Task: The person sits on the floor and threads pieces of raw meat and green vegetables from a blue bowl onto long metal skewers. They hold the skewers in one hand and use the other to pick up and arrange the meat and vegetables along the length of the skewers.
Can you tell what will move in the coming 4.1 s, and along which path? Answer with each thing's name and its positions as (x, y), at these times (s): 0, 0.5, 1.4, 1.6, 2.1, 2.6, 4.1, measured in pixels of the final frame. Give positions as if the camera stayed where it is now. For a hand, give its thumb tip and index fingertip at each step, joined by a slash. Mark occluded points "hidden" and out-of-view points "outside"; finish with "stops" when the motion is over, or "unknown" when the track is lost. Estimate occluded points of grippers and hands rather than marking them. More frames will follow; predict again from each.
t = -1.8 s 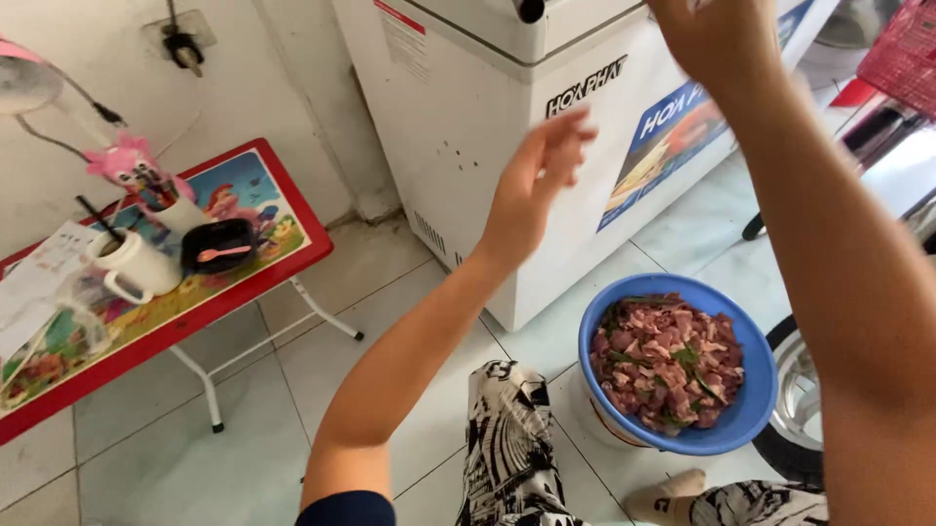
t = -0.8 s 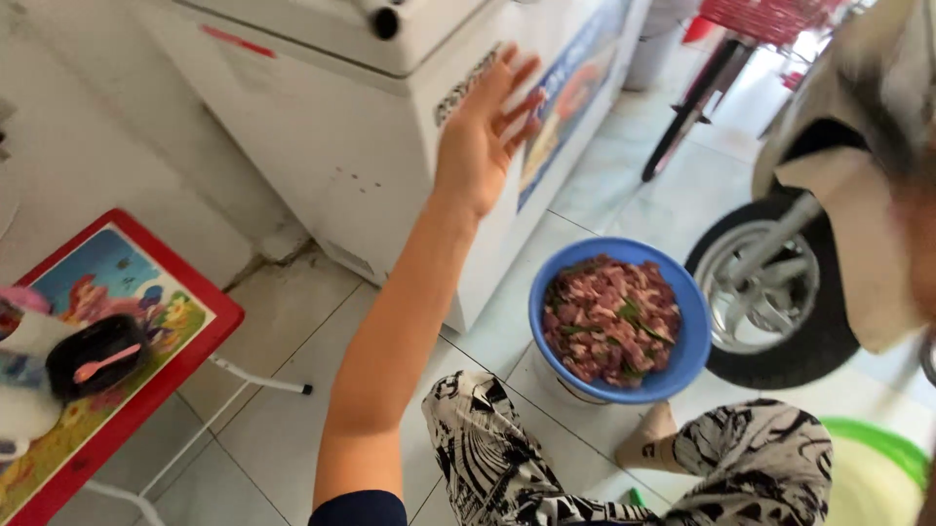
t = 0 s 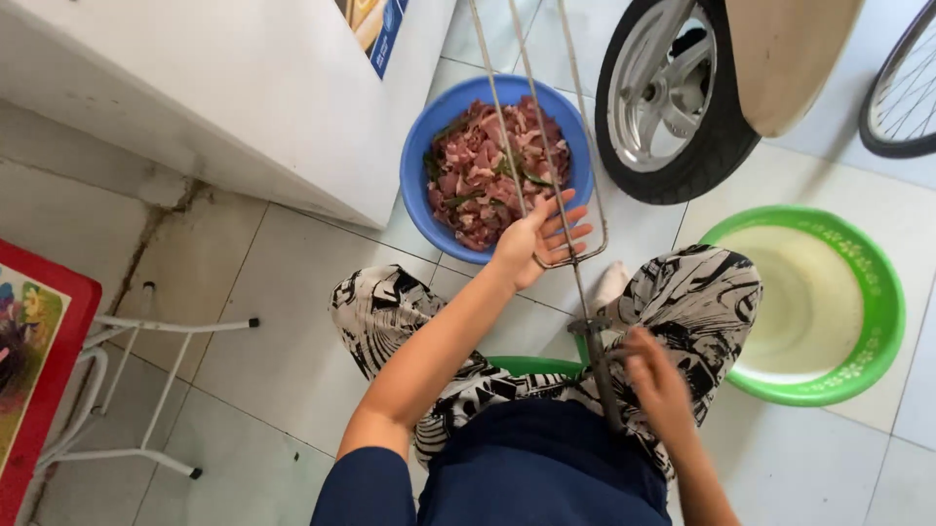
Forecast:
three-pronged metal skewer: (556, 183) (562, 213) (538, 227) (533, 221) (531, 219) (531, 277) (531, 263)
small pale strip of raw meat: hidden hidden hidden hidden (437, 113) (416, 120) (431, 122)
left hand: (538, 196)/(569, 193) (591, 235)/(590, 238) (459, 148)/(462, 144) (464, 150)/(462, 147) (439, 128)/(434, 132) (418, 111)/(427, 114) (415, 113)/(432, 121)
right hand: (634, 359)/(628, 335) (574, 292)/(587, 246) (588, 335)/(587, 303) (578, 329)/(579, 298) (592, 333)/(589, 303) (632, 433)/(625, 399) (621, 410)/(611, 372)

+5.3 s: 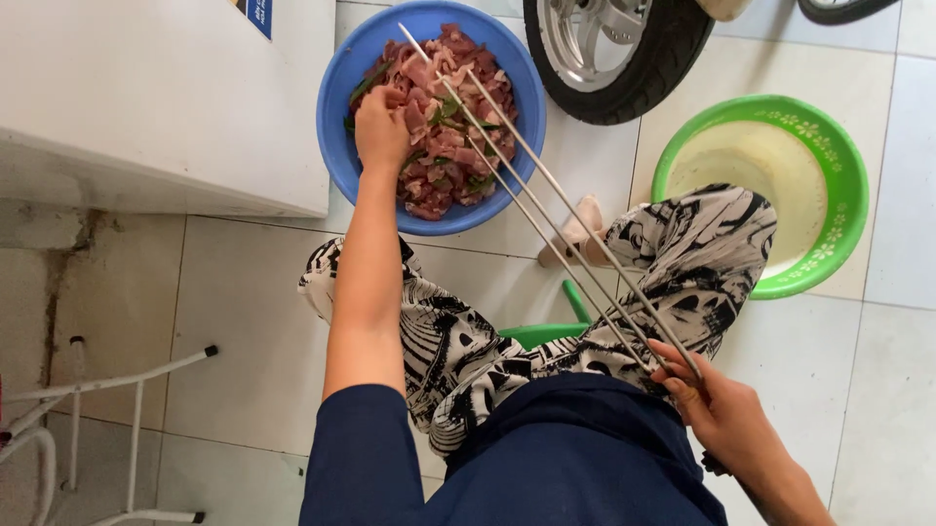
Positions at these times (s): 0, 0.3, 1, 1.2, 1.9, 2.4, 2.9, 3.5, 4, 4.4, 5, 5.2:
three-pronged metal skewer: (560, 238) (555, 243) (527, 249) (530, 259) (526, 245) (533, 251) (541, 223) (529, 257) (541, 247) (562, 243) (555, 260) (548, 260)
pink slice of raw meat: hidden hidden (361, 81) (358, 89) (385, 94) (376, 89) (437, 111) (426, 148) (429, 127) (461, 116) (445, 145) (442, 145)
small fatty piece of raw meat: hidden hidden hidden hidden hidden hidden hidden (371, 110) (411, 115) (444, 104) (430, 134) (425, 137)
left hand: (407, 110)/(400, 95) (419, 128)/(398, 114) (353, 82)/(356, 76) (353, 87)/(353, 82) (364, 94)/(398, 116) (354, 85)/(358, 78) (415, 106)/(408, 98) (377, 104)/(369, 107) (379, 96)/(385, 90) (417, 146)/(393, 138) (405, 142)/(383, 110) (388, 123)/(382, 120)
right hand: (667, 382)/(660, 344) (680, 388)/(669, 352) (673, 400)/(667, 365) (675, 408)/(663, 373) (662, 397)/(654, 363) (676, 407)/(667, 374) (672, 388)/(659, 347) (675, 412)/(663, 379) (675, 409)/(665, 375) (687, 411)/(677, 374) (683, 411)/(676, 384) (678, 413)/(670, 382)

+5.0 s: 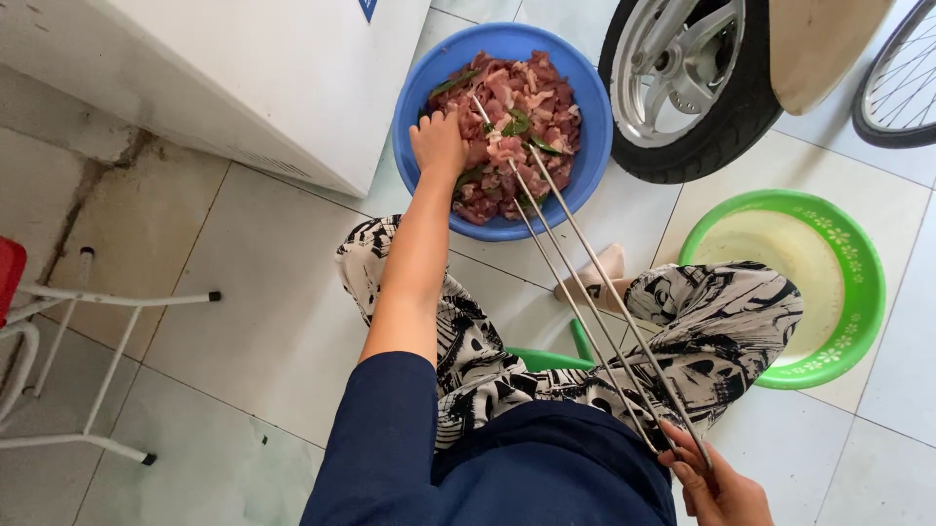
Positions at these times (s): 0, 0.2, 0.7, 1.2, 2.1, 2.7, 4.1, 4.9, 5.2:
three-pronged metal skewer: (582, 285) (575, 283) (559, 278) (563, 265) (562, 280) (564, 276) (560, 283) (554, 266) (554, 280)
pink slice of raw meat: (506, 150) (503, 149) (480, 144) (487, 127) (480, 146) (484, 140) (481, 152) (471, 127) (473, 144)
small fatty piece of raw meat: (494, 136) (488, 138) (465, 130) hidden hidden hidden hidden hidden hidden
small pink piece of raw meat: hidden (447, 110) (432, 88) (460, 90) (445, 91) hidden hidden hidden hidden
left hand: (462, 138)/(451, 102) (453, 116)/(447, 112) (430, 85)/(434, 78) (457, 89)/(460, 83) (435, 87)/(443, 78) (446, 80)/(456, 74) (433, 92)/(436, 86) (426, 77)/(436, 82) (419, 74)/(424, 70)
right hand: (678, 458)/(675, 432) (672, 459)/(669, 429) (670, 461)/(667, 429) (665, 447)/(659, 410) (677, 464)/(672, 435) (676, 462)/(668, 429) (665, 456)/(659, 424) (665, 441)/(660, 407) (667, 454)/(664, 422)

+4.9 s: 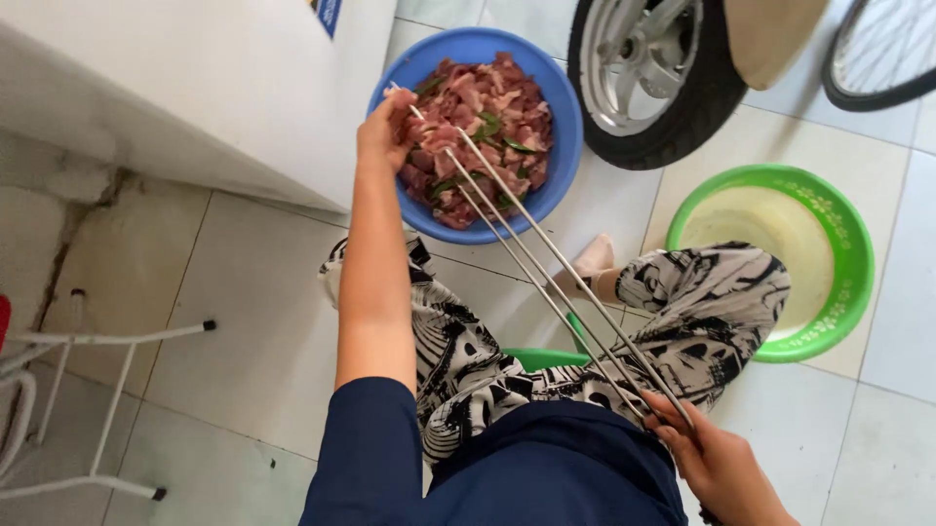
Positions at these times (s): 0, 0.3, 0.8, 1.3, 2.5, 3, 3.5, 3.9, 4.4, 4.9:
three-pronged metal skewer: (538, 267) (540, 281) (545, 274) (588, 257) (557, 283) (551, 283) (577, 275) (562, 278) (554, 292) (559, 288)
pink slice of raw meat: (442, 140) (446, 157) (455, 151) (518, 117) (479, 162) hidden hidden hidden hidden hidden
pink chunk of raw meat: (401, 99) (401, 110) (412, 104) (499, 93) hidden hidden hidden hidden hidden hidden
green leaf: hidden hidden hidden hidden (426, 91) (419, 94) (480, 112) (466, 131) (450, 145) (458, 143)
reddish slice of raw meat: hidden hidden hidden hidden hidden hidden hidden (421, 132) (411, 112) (420, 118)
left hand: (396, 95)/(406, 99) (388, 93)/(393, 88) (403, 90)/(415, 88) (459, 102)/(460, 72) (421, 98)/(418, 90) (414, 99)/(413, 92) (442, 146)/(431, 143) (429, 131)/(424, 130) (407, 110)/(410, 101) (424, 121)/(426, 112)
right hand: (664, 431)/(656, 398) (668, 444)/(661, 412) (674, 449)/(667, 415) (677, 435)/(671, 398) (674, 454)/(667, 425) (667, 454)/(660, 421) (674, 443)/(666, 404) (678, 456)/(670, 424) stops

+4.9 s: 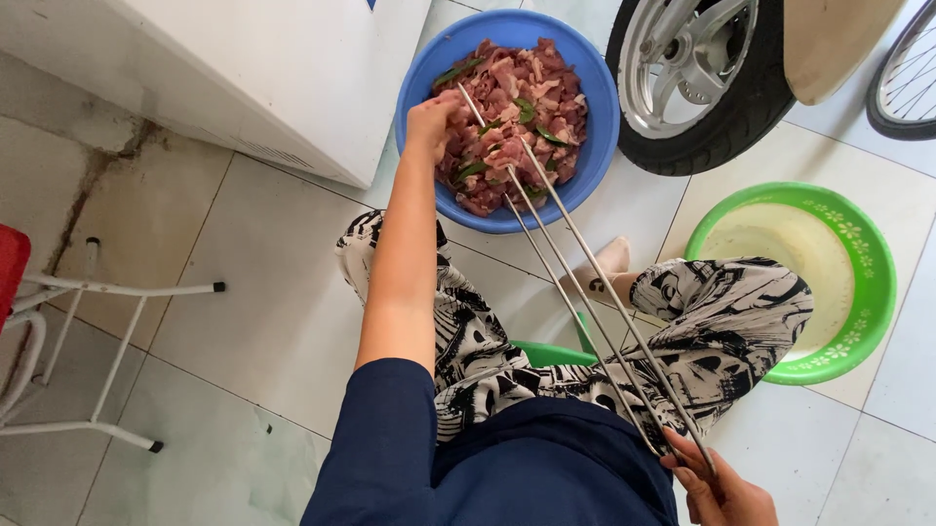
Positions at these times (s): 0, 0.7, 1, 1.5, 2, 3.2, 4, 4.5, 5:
three-pronged metal skewer: (578, 285) (585, 267) (574, 273) (575, 287) (572, 284) (573, 279) (570, 279) (581, 269) (571, 283)
green leaf: (490, 127) (499, 102) (487, 108) (477, 125) (476, 119) (481, 130) (472, 127) (498, 118) (482, 136)
reddish slice of raw meat: (452, 99) (483, 87) (470, 95) hidden hidden hidden hidden hidden hidden
fatty slice of raw meat: hidden hidden hidden (448, 80) (451, 77) (485, 125) (474, 118) hidden hidden
small pink piece of raw meat: hidden hidden hidden hidden hidden hidden (443, 75) (492, 110) (474, 128)
green leaf: hidden hidden hidden hidden hidden hidden hidden (430, 113) (443, 84)
left hand: (455, 102)/(458, 94) (479, 93)/(470, 90) (451, 80)/(475, 104) (440, 76)/(446, 69) (452, 73)/(458, 66) (454, 154)/(444, 136) (440, 75)/(443, 70) (439, 138)/(442, 133) (448, 95)/(446, 87)
right hand: (678, 466)/(676, 436) (681, 453)/(675, 415) (679, 459)/(672, 425) (683, 473)/(679, 441) (680, 462)/(672, 430) (678, 459)/(673, 430) (679, 464)/(672, 433) (672, 448)/(667, 408) (676, 461)/(670, 430)

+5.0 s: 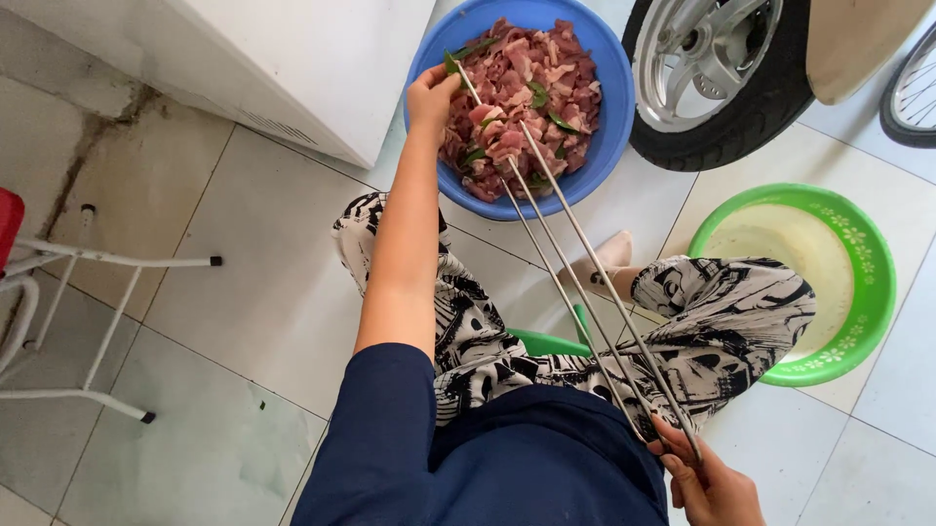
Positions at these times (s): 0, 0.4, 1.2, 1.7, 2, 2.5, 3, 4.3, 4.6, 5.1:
three-pronged metal skewer: (572, 275) (574, 274) (573, 271) (569, 282) (589, 259) (587, 272) (569, 284) (572, 266) (569, 271) (565, 272)
green leaf: (452, 64) (454, 73) (457, 81) (448, 73) (509, 100) hidden hidden hidden hidden hidden
reddish chunk of raw meat: hidden hidden hidden hidden hidden (456, 102) (447, 76) (469, 74) (462, 86) (461, 91)
left hand: (457, 76)/(455, 68) (445, 74)/(444, 64) (448, 85)/(449, 74) (445, 68)/(448, 61) (480, 104)/(482, 91) (450, 102)/(454, 104) (444, 78)/(444, 67) (453, 67)/(477, 83) (445, 54)/(448, 51) (443, 56)/(453, 57)
right hand: (667, 455)/(663, 424) (671, 458)/(667, 424) (672, 451)/(670, 425) (666, 459)/(662, 427) (667, 438)/(664, 399) (674, 456)/(668, 420) (666, 459)/(661, 426) stops

